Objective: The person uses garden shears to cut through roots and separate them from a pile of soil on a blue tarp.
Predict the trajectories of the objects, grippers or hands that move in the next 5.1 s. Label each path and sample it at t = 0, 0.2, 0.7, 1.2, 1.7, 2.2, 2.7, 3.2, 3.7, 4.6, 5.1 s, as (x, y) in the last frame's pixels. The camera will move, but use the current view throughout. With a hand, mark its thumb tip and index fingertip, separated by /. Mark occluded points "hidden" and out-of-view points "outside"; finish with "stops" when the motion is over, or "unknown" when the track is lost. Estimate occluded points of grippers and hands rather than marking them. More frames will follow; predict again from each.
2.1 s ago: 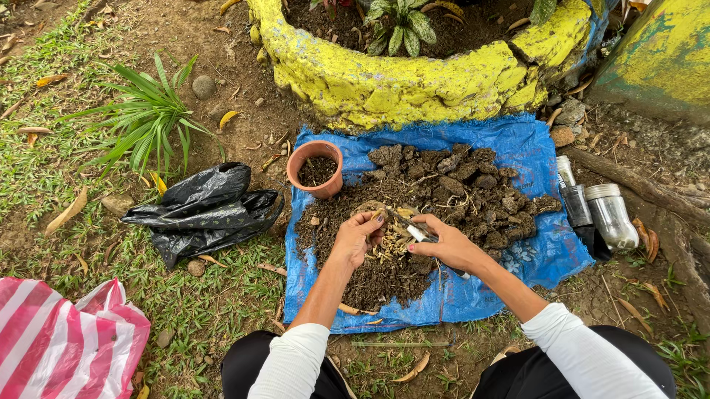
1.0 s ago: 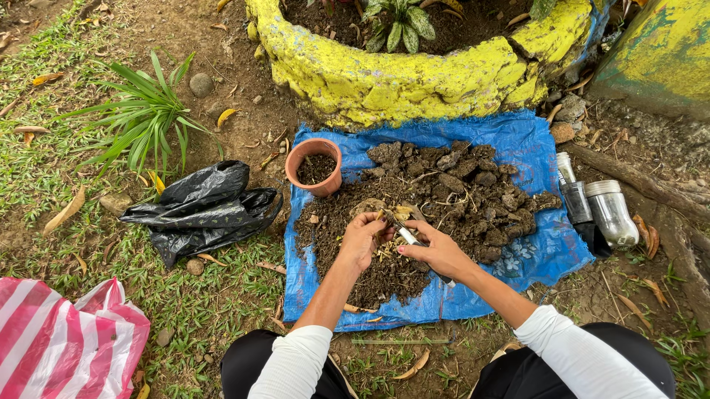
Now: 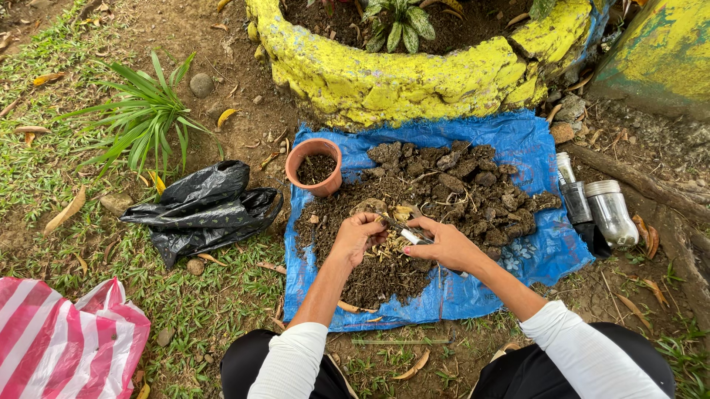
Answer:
left hand: (383, 225)/(382, 222) (381, 223)/(382, 219) (379, 217)/(375, 214) (381, 223)/(377, 219) (381, 221)/(379, 214) (379, 218)/(376, 213) (383, 221)/(376, 212) (377, 220)/(373, 208) (387, 223)/(379, 201) (387, 216)/(390, 212) (385, 213)/(389, 210)
right hand: (407, 252)/(409, 227) (408, 248)/(408, 231) (402, 252)/(407, 226) (400, 249)/(403, 236) (404, 251)/(409, 224) (404, 245)/(408, 233) (404, 252)/(409, 226) (406, 246)/(412, 228) (409, 251)/(409, 228) (408, 243)/(413, 219) (409, 238)/(413, 224)

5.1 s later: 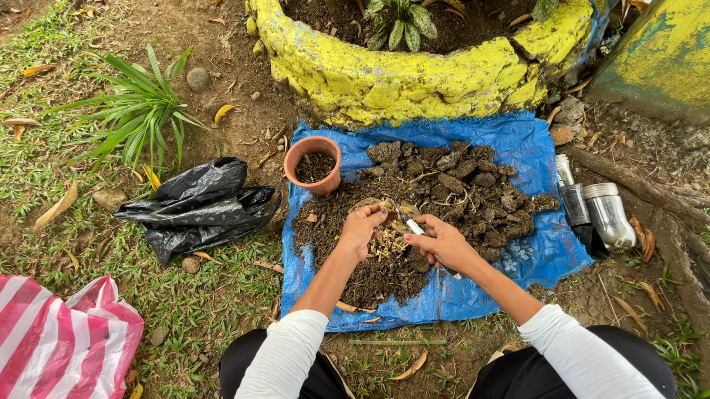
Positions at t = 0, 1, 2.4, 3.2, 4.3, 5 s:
garden shears with white handles: (414, 227) (411, 233) (414, 235) (414, 232) (426, 225) (430, 226)
left hand: (384, 212)/(388, 210) (382, 216)/(386, 215) (383, 224)/(385, 221) (380, 218)/(383, 218) (376, 230)/(368, 233) (377, 224)/(373, 223)
right hand: (408, 238)/(412, 224) (403, 243)/(410, 220) (410, 252)/(411, 221) (411, 237)/(407, 239) (420, 238)/(423, 212) (428, 242)/(432, 216)

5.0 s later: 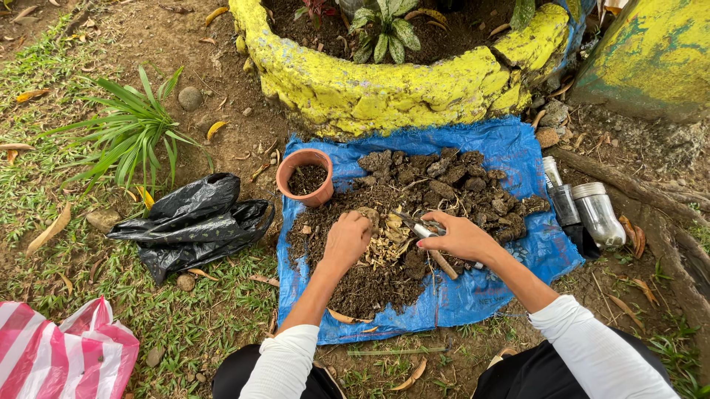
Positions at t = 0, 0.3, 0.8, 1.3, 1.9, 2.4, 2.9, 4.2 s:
garden shears with white handles: (424, 231) (422, 233) (419, 234) (405, 240) stops
thin yellowish-brown root piece: hidden hidden (361, 221) (382, 216) stops
left hand: (371, 231)/(367, 230) (385, 258)/(388, 248) (366, 223)/(366, 220) (378, 223)/(378, 220) (376, 224)/(376, 219) (378, 227)/(380, 225) (375, 225)/(374, 219) (375, 220)/(373, 218)
right hand: (422, 246)/(425, 220) (421, 255)/(419, 220) (415, 250)/(418, 223) (399, 254)/(403, 225) (402, 252)/(408, 226) (402, 253)/(406, 232) (402, 255)/(407, 229) (399, 251)/(402, 227)

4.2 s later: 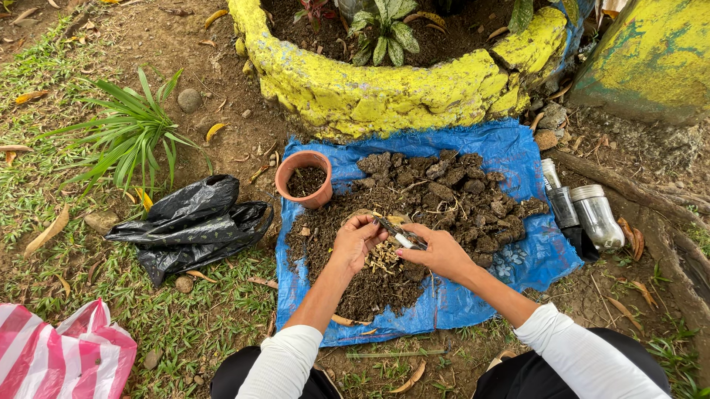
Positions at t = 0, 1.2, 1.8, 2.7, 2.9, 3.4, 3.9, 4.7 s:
curved yellowish-brown root piece: (396, 219) (396, 219) (396, 219) (396, 219) (396, 219) (396, 219) (396, 219) (354, 218)
left hand: (375, 222)/(373, 221) (378, 223)/(380, 221) (371, 219)/(371, 214) (369, 220)/(371, 217) (369, 218)/(372, 214) (366, 220)/(364, 221) (353, 238)/(347, 245) (355, 232)/(356, 224)
right hand: (400, 254)/(403, 230) (402, 250)/(399, 230) (402, 253)/(400, 235) (403, 256)/(405, 234) (401, 253)/(402, 239) (404, 262)/(412, 240) (401, 245)/(409, 212) (387, 253)/(395, 230)

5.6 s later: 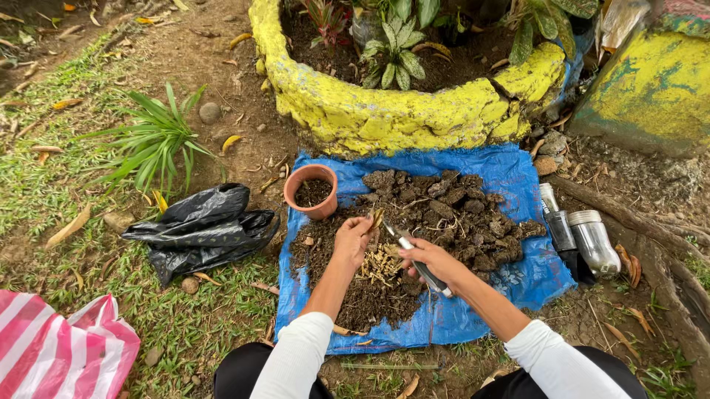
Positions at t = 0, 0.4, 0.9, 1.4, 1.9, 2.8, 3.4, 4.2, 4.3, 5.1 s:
left hand: (368, 220)/(363, 221) (370, 233)/(367, 225) (395, 238)/(387, 214) (378, 225)/(385, 218) (381, 229)/(388, 223) (379, 223)/(384, 222) (380, 226)/(386, 219) (380, 230)/(385, 230) (381, 233)/(386, 234) (375, 224)/(377, 217)

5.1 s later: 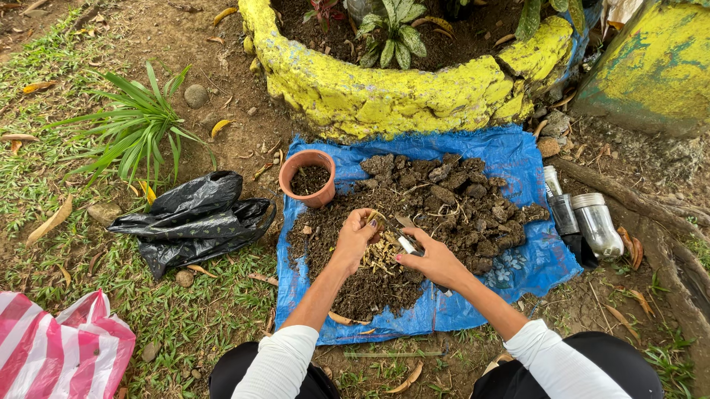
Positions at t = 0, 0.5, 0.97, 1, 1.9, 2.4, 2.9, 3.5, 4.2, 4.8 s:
left hand: (374, 222)/(376, 214) (379, 227)/(377, 208) (378, 230)/(374, 201) (378, 231)/(374, 201) (376, 226)/(368, 199) (379, 229)/(369, 196) (386, 236)/(376, 198) (385, 230)/(388, 229) (380, 224)/(381, 220) (383, 225)/(388, 221)

